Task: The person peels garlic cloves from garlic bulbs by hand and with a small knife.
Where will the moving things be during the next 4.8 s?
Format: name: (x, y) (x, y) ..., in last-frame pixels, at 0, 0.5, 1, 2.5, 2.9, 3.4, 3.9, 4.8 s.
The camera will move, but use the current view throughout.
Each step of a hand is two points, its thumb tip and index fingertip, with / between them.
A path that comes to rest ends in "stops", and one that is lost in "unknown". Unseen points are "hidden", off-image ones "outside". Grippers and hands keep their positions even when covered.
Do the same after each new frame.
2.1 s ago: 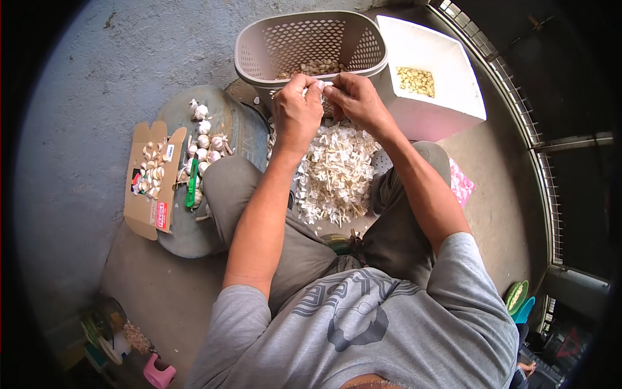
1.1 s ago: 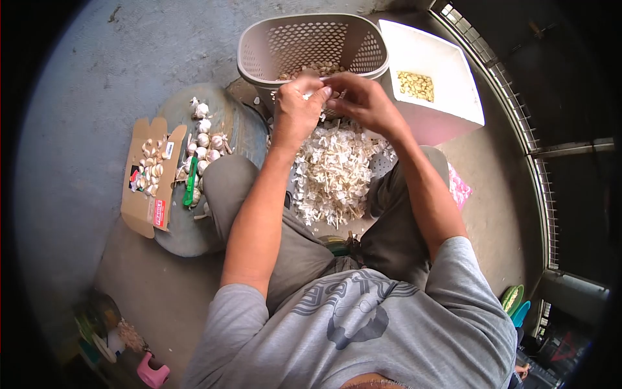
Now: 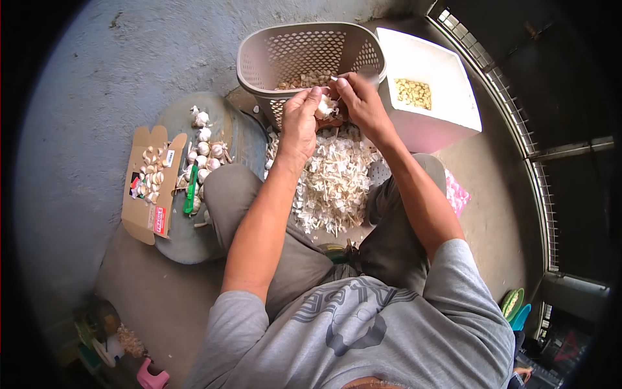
white garlic bulb: (325, 106) (314, 103) (311, 98) (310, 85) (319, 90) (307, 105) (309, 97) (312, 93)
left hand: (315, 85)/(330, 90) (299, 85)/(318, 95) (298, 87)/(308, 93) (310, 82)/(312, 94) (320, 85)/(320, 97) (294, 80)/(313, 91) (298, 77)/(314, 90) (297, 74)/(301, 92)
right hand: (332, 85)/(333, 83) (312, 107)/(320, 109) (309, 100)/(317, 103) (319, 80)/(317, 80) (326, 80)/(327, 79) (338, 61)/(338, 54) (315, 97)/(325, 96) (306, 93)/(308, 105)

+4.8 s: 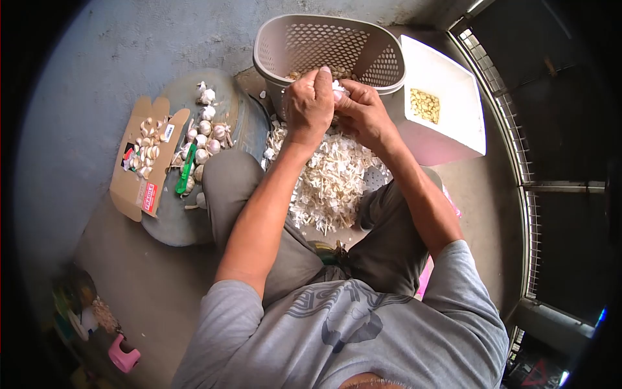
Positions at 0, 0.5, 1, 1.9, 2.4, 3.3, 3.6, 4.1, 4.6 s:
white garlic bulb: (337, 91) (331, 97) (340, 98) (309, 83) (347, 86) (337, 83) (341, 83) (334, 100) (335, 92)
left hand: (326, 68)/(325, 88) (324, 62)/(333, 93) (339, 90)/(338, 97) (298, 60)/(310, 75) (338, 72)/(351, 89) (334, 74)/(341, 81) (338, 77)/(343, 81) (320, 80)/(335, 86) (327, 81)/(330, 92)
right hand: (331, 91)/(331, 102) (330, 98)/(332, 107) (333, 103)/(334, 109) (333, 129)/(334, 119) (349, 84)/(348, 79) (351, 93)/(351, 81) (345, 89)/(355, 87) (339, 95)/(346, 91) (338, 79)/(339, 82)

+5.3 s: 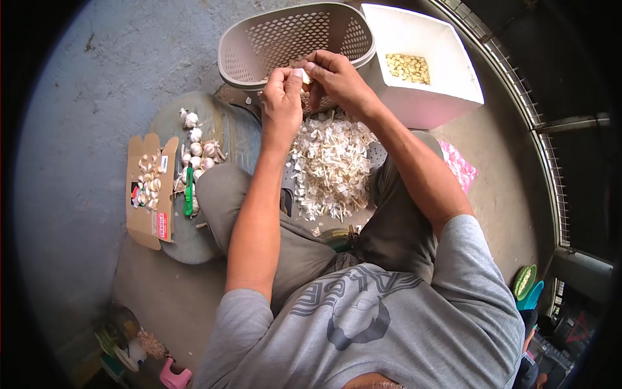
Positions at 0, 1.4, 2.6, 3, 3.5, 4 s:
white garlic bulb: (302, 79) (298, 94) (318, 94) (301, 73) (293, 79) (284, 88)
left hand: (296, 71)/(301, 75) (294, 74)/(304, 77) (314, 79)/(326, 89) (293, 66)/(300, 76) (289, 69)/(300, 74) (275, 68)/(285, 75)
right hand: (305, 65)/(300, 71) (300, 77)/(296, 73) (350, 109)/(340, 82) (297, 73)/(306, 79) (295, 79)/(307, 78) (311, 59)/(302, 63)

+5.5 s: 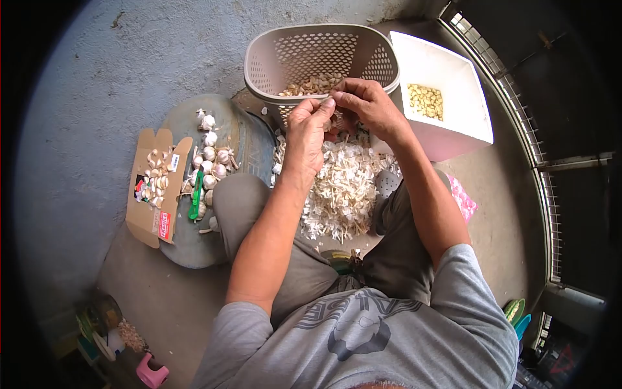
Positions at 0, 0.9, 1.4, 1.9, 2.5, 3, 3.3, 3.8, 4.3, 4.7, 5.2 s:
white garlic bulb: (330, 105) (322, 98) (317, 101) (326, 97) (326, 98) (320, 99) (326, 100) (328, 96) (321, 98) (310, 119) (315, 114)
left hand: (329, 97)/(334, 101) (309, 87)/(318, 93) (310, 89)/(314, 95) (315, 86)/(324, 87) (324, 85)/(326, 98) (314, 89)/(313, 101) (325, 89)/(319, 91) (325, 87)/(332, 99) (309, 89)/(315, 99) (300, 92)/(309, 94) (309, 100)/(316, 96)
right hand: (335, 94)/(336, 104) (323, 90)/(324, 91) (318, 84)/(326, 94) (333, 80)/(328, 102) (330, 88)/(331, 93) (317, 97)/(319, 97) (327, 92)/(325, 103) (333, 88)/(334, 88) (330, 90)/(332, 99) (367, 74)/(358, 81) (364, 64)/(355, 62)

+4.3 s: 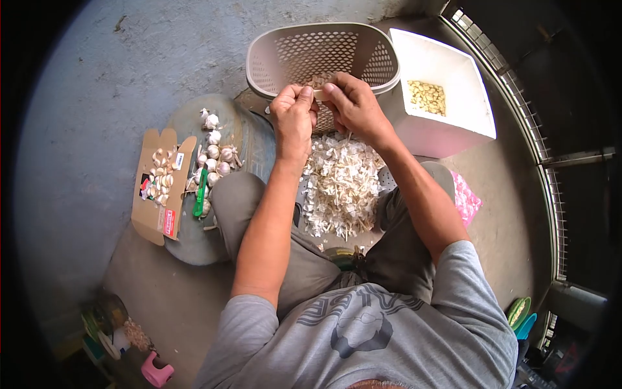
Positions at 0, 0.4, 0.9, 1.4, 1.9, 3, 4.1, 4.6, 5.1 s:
white garlic bulb: (319, 94) (309, 115) (314, 110) (320, 99) (329, 95) (344, 106) (309, 103) (313, 99) (327, 100)
left hand: (307, 86)/(314, 95) (299, 89)/(307, 90) (308, 96)/(314, 92) (314, 91)/(323, 87) (328, 97)/(333, 92) (345, 107)/(346, 103) (303, 91)/(307, 94) (306, 92)/(309, 90) (319, 96)/(324, 92)
right hand: (327, 85)/(330, 95) (361, 68)/(353, 76) (360, 60)/(352, 58) (321, 97)/(320, 89) (331, 86)/(328, 84) (346, 65)/(348, 79) (306, 102)/(322, 101) (353, 121)/(346, 117) (359, 93)/(353, 89)

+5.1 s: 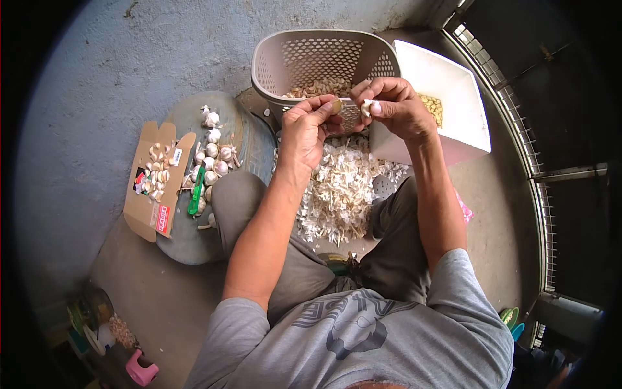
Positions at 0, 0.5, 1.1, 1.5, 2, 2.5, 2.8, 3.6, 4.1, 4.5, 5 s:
white garlic bulb: hidden hidden hidden hidden hidden hidden hidden hidden (417, 301) (460, 175) (372, 86)
left hand: (328, 102)/(333, 99) (327, 105)/(332, 99) (340, 102)/(346, 111) (377, 128)/(341, 85) (422, 126)/(419, 98) (354, 136)/(350, 129) (352, 177)/(354, 159) (355, 166)/(352, 150) (383, 165)/(383, 150) (431, 164)/(422, 158) (359, 73)/(363, 82)
right hand: (370, 102)/(364, 98) (332, 107)/(334, 104) (355, 112)/(357, 108) (332, 88)/(315, 81) (390, 120)/(394, 103) (409, 299)/(404, 300) (417, 264)/(416, 264) (427, 253)/(424, 253) (419, 298)/(416, 296) (457, 184)/(456, 162) (374, 94)/(365, 76)

